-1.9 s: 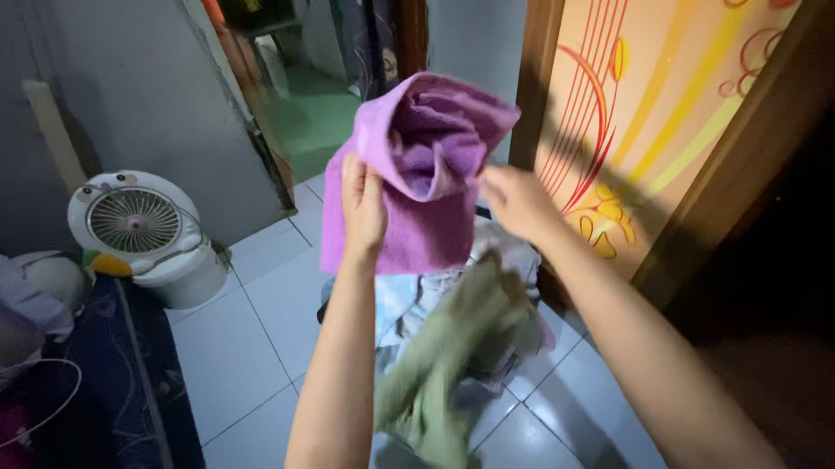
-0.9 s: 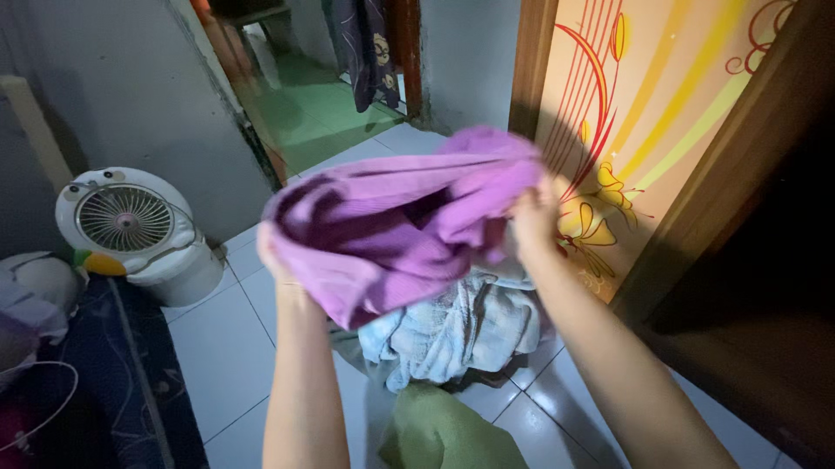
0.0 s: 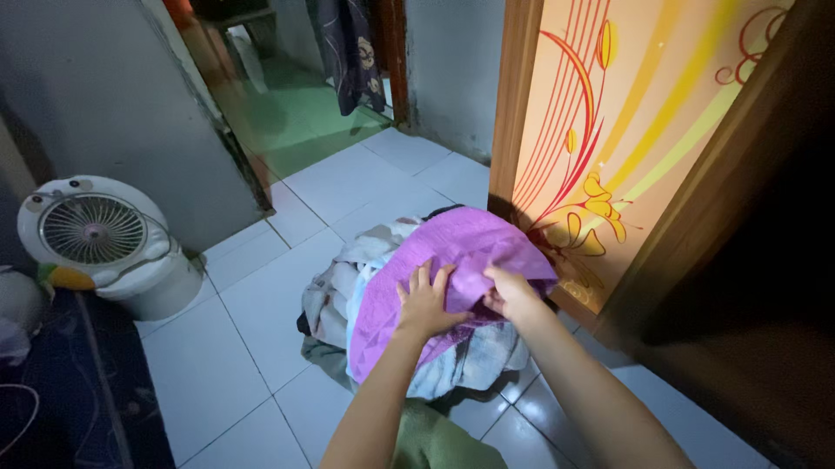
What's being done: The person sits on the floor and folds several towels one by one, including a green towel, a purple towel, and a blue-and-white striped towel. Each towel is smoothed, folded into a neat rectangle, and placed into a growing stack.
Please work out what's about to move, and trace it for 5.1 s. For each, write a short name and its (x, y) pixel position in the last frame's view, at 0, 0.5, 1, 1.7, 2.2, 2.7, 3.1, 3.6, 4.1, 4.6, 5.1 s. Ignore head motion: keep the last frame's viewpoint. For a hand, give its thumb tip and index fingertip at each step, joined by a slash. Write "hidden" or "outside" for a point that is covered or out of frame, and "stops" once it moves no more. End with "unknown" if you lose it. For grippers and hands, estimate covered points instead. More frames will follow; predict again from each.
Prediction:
purple towel: (450, 274) (427, 255) (427, 162) (453, 272) stops
green towel with triangle-patterned border: (444, 440) (444, 440) (444, 440) (453, 442) (443, 356) (414, 282) (423, 285) (406, 263) (407, 256) (402, 256) (438, 313)
left hand: (459, 314)/(448, 267) (349, 190)/(342, 170) (342, 190)/(344, 171) (432, 405)/(441, 407) (389, 322)/(389, 302) (310, 207)/(268, 185) (429, 316)/(410, 257) (391, 275)/(383, 237) (399, 271)/(374, 241) (397, 287)/(404, 281) (480, 374)/(472, 367)
right hand: (485, 265)/(485, 266) (480, 283)/(493, 250) (475, 218)/(494, 165) (480, 410)/(471, 392) (486, 255)/(476, 260) (555, 154)/(555, 152) (453, 305)/(485, 259) (465, 351)/(462, 290) (473, 334)/(453, 310) (480, 343)/(475, 318) (496, 367)/(482, 357)

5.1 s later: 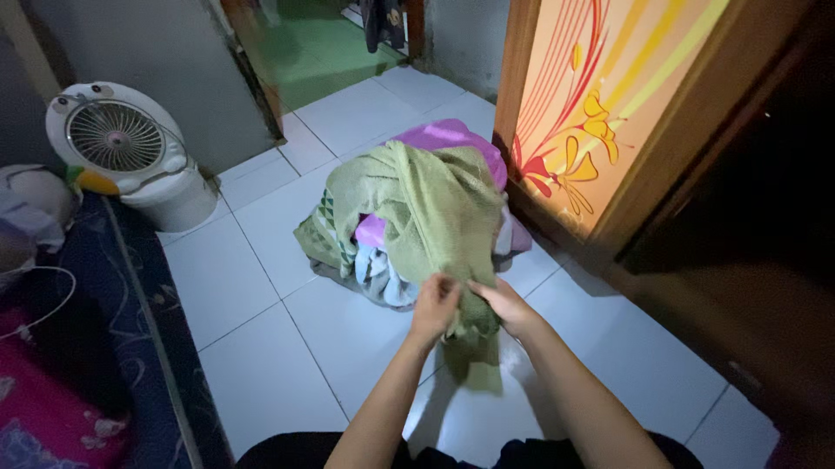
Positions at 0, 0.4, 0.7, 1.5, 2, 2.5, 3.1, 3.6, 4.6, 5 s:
green towel with triangle-patterned border: (424, 228) (426, 305) (413, 343) (405, 358) (404, 369) (434, 376) (443, 316) (429, 309) (403, 320) (463, 331)
left hand: (460, 286)/(454, 281) (423, 309)/(398, 304) (445, 348)/(438, 353) (413, 346)/(403, 320) (379, 386)/(364, 361) (438, 400)/(414, 366) (304, 262)/(318, 251) (384, 219)/(404, 218) (245, 287)/(213, 297) (436, 378)/(428, 364)
right hand: (475, 282)/(464, 276) (495, 403)/(491, 395) (464, 380)/(454, 343) (455, 349)/(453, 343) (459, 317)/(452, 294) (514, 379)/(526, 367) (597, 229)/(588, 219) (483, 313)/(485, 274) (586, 245)/(570, 243) (490, 342)/(479, 338)

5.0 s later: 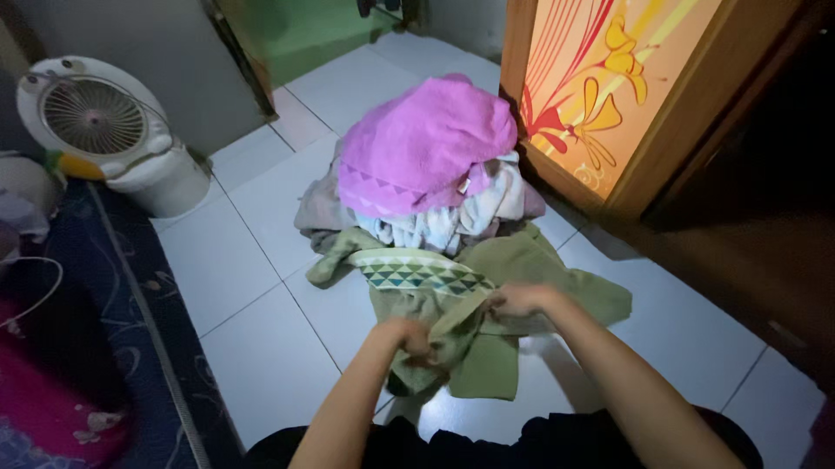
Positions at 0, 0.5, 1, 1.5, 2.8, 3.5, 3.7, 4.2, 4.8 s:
green towel with triangle-patterned border: (467, 306) (461, 316) (442, 337) (444, 336) (446, 319) (448, 327) (440, 326) (451, 329) (448, 328)
left hand: (440, 356)/(432, 341) (481, 365)/(474, 318) (429, 308)/(430, 305) (402, 306)/(408, 311) (460, 298)/(462, 271) (419, 274)/(409, 255) (465, 302)/(460, 259) (448, 325)/(454, 323) (457, 371)/(449, 353)
right hand: (497, 316)/(484, 313) (510, 339)/(500, 316) (509, 270)/(505, 265) (508, 288)/(507, 281) (486, 296)/(477, 255) (502, 284)/(484, 273) (477, 278)/(472, 260) (494, 285)/(480, 279) (478, 353)/(473, 350)

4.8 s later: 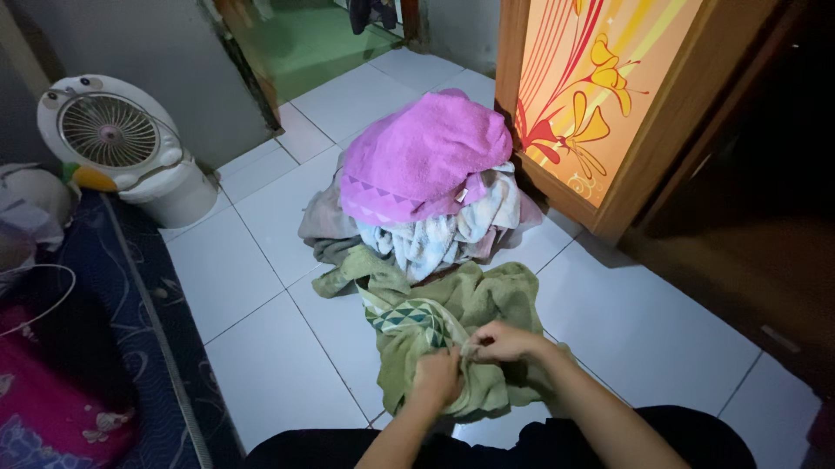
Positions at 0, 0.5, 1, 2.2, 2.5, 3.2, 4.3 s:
green towel with triangle-patterned border: (450, 332) (454, 334) (457, 323) (458, 289) (458, 269) (470, 272) (423, 120)
left hand: (459, 375)/(451, 357) (438, 283)/(441, 274) (449, 277)/(438, 261) (421, 300)/(418, 286) (358, 319)/(359, 317) (263, 284)/(244, 273) outside
right hand: (480, 357)/(475, 354) (472, 300)/(465, 294) (453, 249)/(445, 244) (479, 174)/(484, 166) (544, 136)/(547, 133) (618, 175)/(630, 159) outside

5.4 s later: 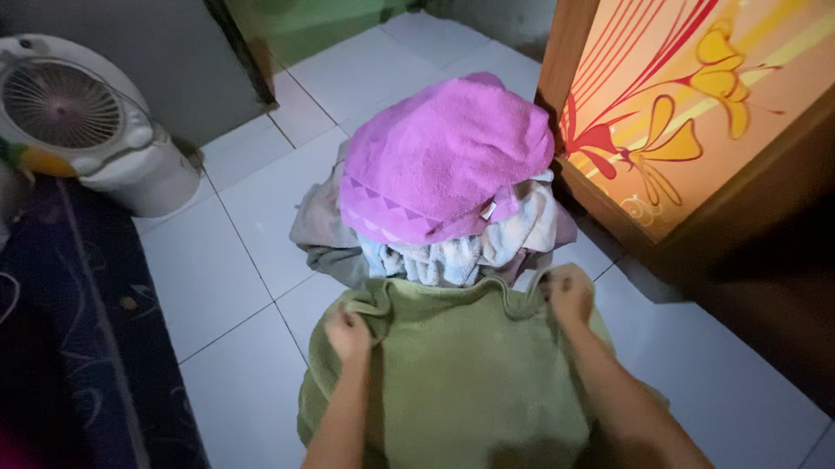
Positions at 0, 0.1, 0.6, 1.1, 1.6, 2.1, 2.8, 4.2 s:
green towel with triangle-patterned border: (457, 371) (457, 362) (448, 301) (455, 306) (468, 295) (463, 304) (473, 294) (480, 309)
left hand: (352, 315)/(344, 305) (305, 306)/(301, 301) (202, 210)/(207, 202) (375, 341)/(328, 321) (340, 382)/(322, 383) (333, 389)/(336, 386) (343, 384)/(341, 381) (381, 313)/(392, 320)
right hand: (557, 275)/(560, 272) (603, 263)/(609, 257) (644, 152)/(660, 137) (489, 331)/(496, 300) (498, 425)/(492, 380) (593, 391)/(590, 375) (574, 403)/(565, 360) outside

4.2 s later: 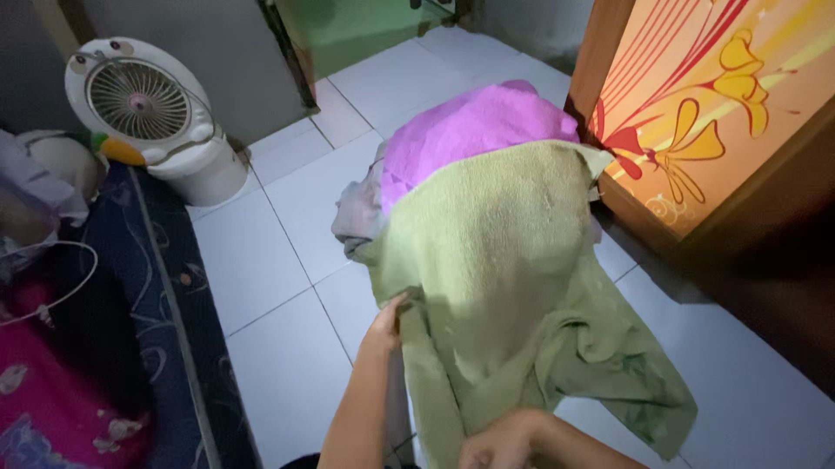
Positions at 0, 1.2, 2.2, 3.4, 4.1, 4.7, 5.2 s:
green towel with triangle-patterned border: (502, 293) (500, 254) (579, 282) (714, 245) (521, 372) (504, 349) (493, 337)
left hand: (406, 296)/(415, 304) (387, 214)/(381, 205) (522, 240)/(504, 202) unknown
right hand: outside (431, 225)/(422, 218) (563, 132)/(545, 115) unknown

